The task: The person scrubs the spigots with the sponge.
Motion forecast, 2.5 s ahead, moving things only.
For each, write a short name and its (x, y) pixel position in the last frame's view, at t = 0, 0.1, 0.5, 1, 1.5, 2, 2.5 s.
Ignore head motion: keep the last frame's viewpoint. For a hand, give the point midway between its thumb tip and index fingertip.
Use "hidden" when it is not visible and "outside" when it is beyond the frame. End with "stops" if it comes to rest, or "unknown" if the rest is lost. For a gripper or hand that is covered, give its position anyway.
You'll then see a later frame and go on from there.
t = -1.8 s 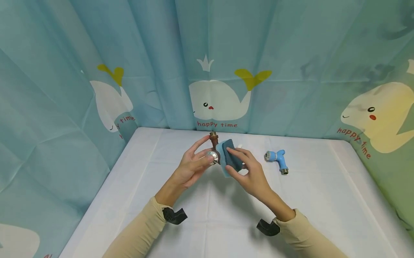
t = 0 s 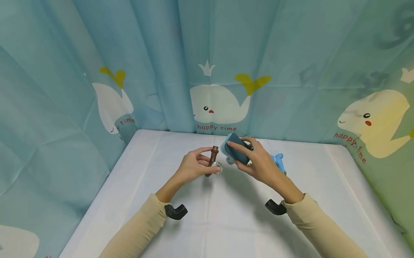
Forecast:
brown spigot: (213, 160) (208, 155) (210, 150) (212, 152) (209, 152) stops
blue sponge: (235, 149) (241, 147) (262, 152) (277, 159) (279, 159) (301, 156) (310, 163)
left hand: (216, 158) (214, 154) (215, 149) (217, 152) (216, 149) (208, 149) (200, 153)
right hand: (232, 154) (237, 151) (259, 151) (273, 157) (276, 157) (298, 152) (307, 158)

